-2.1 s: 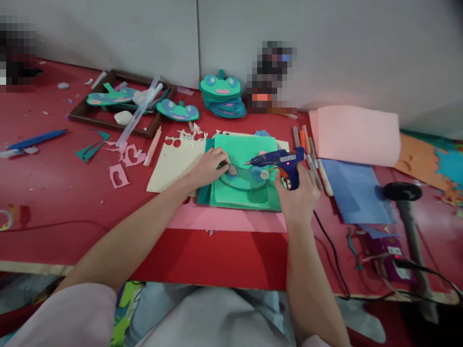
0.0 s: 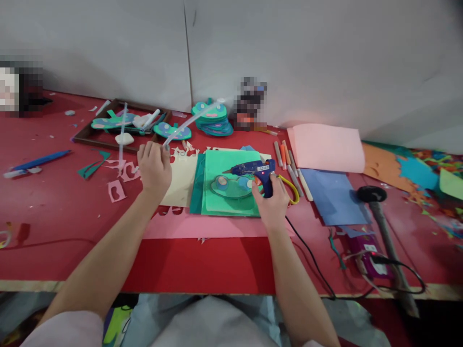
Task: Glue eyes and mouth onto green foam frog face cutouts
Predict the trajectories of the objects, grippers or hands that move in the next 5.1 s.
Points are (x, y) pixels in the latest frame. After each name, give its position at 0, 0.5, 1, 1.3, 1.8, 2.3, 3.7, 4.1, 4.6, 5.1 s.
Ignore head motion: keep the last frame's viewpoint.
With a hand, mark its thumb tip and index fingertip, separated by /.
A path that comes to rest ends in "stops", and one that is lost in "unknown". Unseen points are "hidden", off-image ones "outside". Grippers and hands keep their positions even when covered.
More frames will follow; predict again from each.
blue hot glue gun: (258, 170) (261, 167) (252, 168) (252, 166) (258, 165) (249, 166) (238, 171) (239, 172) (236, 171) (242, 173)
long translucent glue stick: (190, 120) (331, 165) (299, 155) (296, 175) (288, 174) (280, 166) (317, 188) (313, 185) (322, 189) (323, 184)
left hand: (163, 148)/(167, 155) (244, 184)/(246, 195) (241, 183)/(240, 195) (243, 188)/(241, 198) (246, 194)/(245, 185) (243, 183)/(245, 179) (243, 182)/(236, 194) (244, 183)/(237, 194) (242, 181)/(244, 185) (245, 186)/(245, 187)
right hand: (254, 182)/(266, 173) (256, 182)/(267, 172) (257, 184)/(262, 173) (255, 187)/(251, 177) (263, 181)/(254, 182) (254, 185)/(248, 191) (295, 178)/(287, 177) (294, 178)/(286, 179) (289, 180)/(281, 178) (295, 178)/(286, 179)

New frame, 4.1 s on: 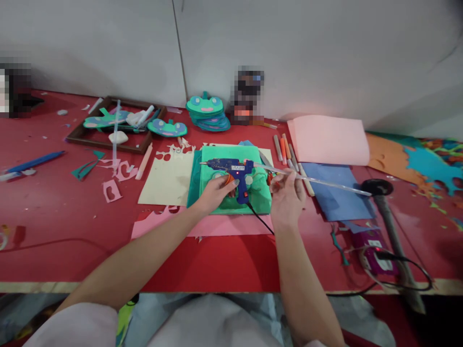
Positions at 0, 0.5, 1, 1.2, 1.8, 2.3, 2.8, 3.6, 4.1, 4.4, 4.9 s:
long translucent glue stick: (313, 180) (322, 184) (323, 179) (314, 180) (336, 193) (327, 192) (320, 189) (329, 193) (305, 187) (288, 181) (288, 180)
left hand: (240, 180)/(234, 191) (238, 178)/(241, 182) (241, 183)/(243, 184) (239, 181)/(241, 179) (243, 185)/(244, 184) (242, 182)/(243, 185) (244, 185)/(243, 187) (244, 185)/(242, 188) (240, 181)/(242, 181) (241, 182)/(242, 184) (240, 181)/(240, 185)
right hand: (293, 173)/(285, 174) (288, 175)/(279, 173) (294, 173)/(284, 174) (291, 174)/(281, 176) (293, 175)/(284, 175) (285, 177)/(276, 175) (285, 176)/(278, 177) (284, 176)/(278, 176) (279, 173)/(269, 171) (250, 181)/(247, 176) (271, 176)/(261, 169)

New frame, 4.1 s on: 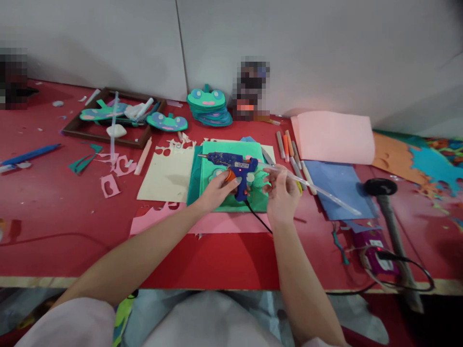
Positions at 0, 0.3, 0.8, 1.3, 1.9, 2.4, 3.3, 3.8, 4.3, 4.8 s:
blue hot glue gun: (238, 164) (240, 165) (238, 164) (239, 167) (244, 169) (244, 171) (249, 179) (251, 182) (249, 179) (245, 176)
long translucent glue stick: (310, 186) (291, 179) (292, 178) (323, 190) (357, 191) (357, 183) (357, 170) (358, 155) (357, 162) (345, 179)
left hand: (242, 178)/(243, 179) (243, 180)/(243, 181) (242, 178)/(241, 182) (245, 180)/(249, 181) (246, 184)/(243, 186) (247, 186)/(244, 190) (251, 195)/(244, 196) (251, 198)/(243, 201) (250, 195)/(242, 198) (249, 191)/(239, 194)
right hand: (283, 171)/(272, 168) (252, 178)/(249, 173) (274, 173)/(264, 166) (284, 174)/(276, 173) (290, 175)/(284, 179) (291, 174)/(283, 179) (300, 176)/(286, 182) (302, 176)/(287, 183) (297, 176)/(285, 181) (292, 175)/(283, 180)

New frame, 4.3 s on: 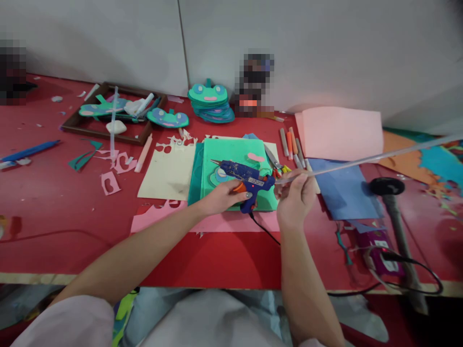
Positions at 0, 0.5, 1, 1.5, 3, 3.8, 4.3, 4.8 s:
long translucent glue stick: (367, 160) (354, 178) (363, 180) (364, 180) (360, 186) stops
right hand: (302, 175)/(290, 179) (297, 174)/(286, 178) (295, 174)/(285, 177) (294, 174)/(285, 178) (291, 175)/(283, 176) (289, 176)/(281, 177) (289, 176)/(281, 178) (293, 174)/(283, 176)

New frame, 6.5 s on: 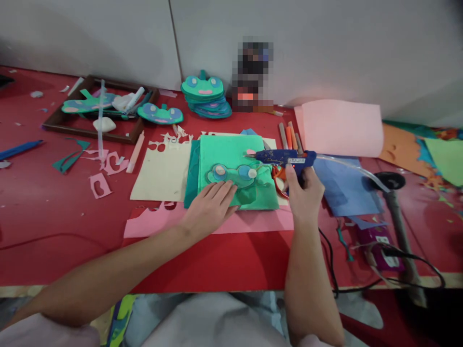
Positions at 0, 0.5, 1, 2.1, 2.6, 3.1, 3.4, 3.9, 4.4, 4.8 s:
blue hot glue gun: (291, 160) (289, 166) (297, 164) (306, 158) (292, 164) (282, 169) stops
long translucent glue stick: (356, 167) (371, 158) (349, 161) (363, 172) (333, 161) (339, 159) (340, 155) (343, 155) (347, 155) (369, 153)
small white foam eye: (252, 173) (252, 173) (252, 173) (247, 160) (244, 175) stops
left hand: (236, 206)/(237, 188) (240, 209)/(240, 188) (246, 200)/(244, 181) (237, 180)/(247, 163) (241, 201)/(245, 184) (242, 200)/(242, 181) stops
right hand: (290, 167)/(286, 169) (287, 173)/(290, 174) (293, 171)/(299, 185) (305, 166)/(299, 173) (290, 171)/(292, 183) (280, 175)/(283, 181) (279, 176)/(281, 178) (268, 182)/(282, 178) (279, 185)/(282, 181) (282, 186)/(284, 185)

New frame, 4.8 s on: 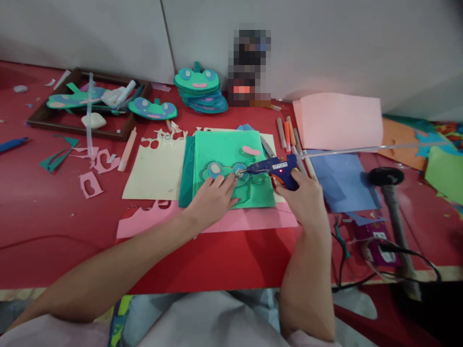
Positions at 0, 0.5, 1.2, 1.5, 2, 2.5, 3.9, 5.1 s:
blue hot glue gun: (278, 167) (279, 166) (281, 167) (281, 167) (280, 166) (280, 167) (295, 157) (295, 160)
long translucent glue stick: (369, 147) (378, 153) (363, 151) (364, 149) (380, 139) (379, 144) (341, 190) (343, 186)
right hand: (279, 183)/(281, 182) (279, 182)/(281, 181) (279, 183)/(282, 180) (280, 182)/(283, 180) (281, 180)/(283, 179) (280, 180)/(282, 178) (303, 164)/(309, 161) (243, 177)/(244, 175)

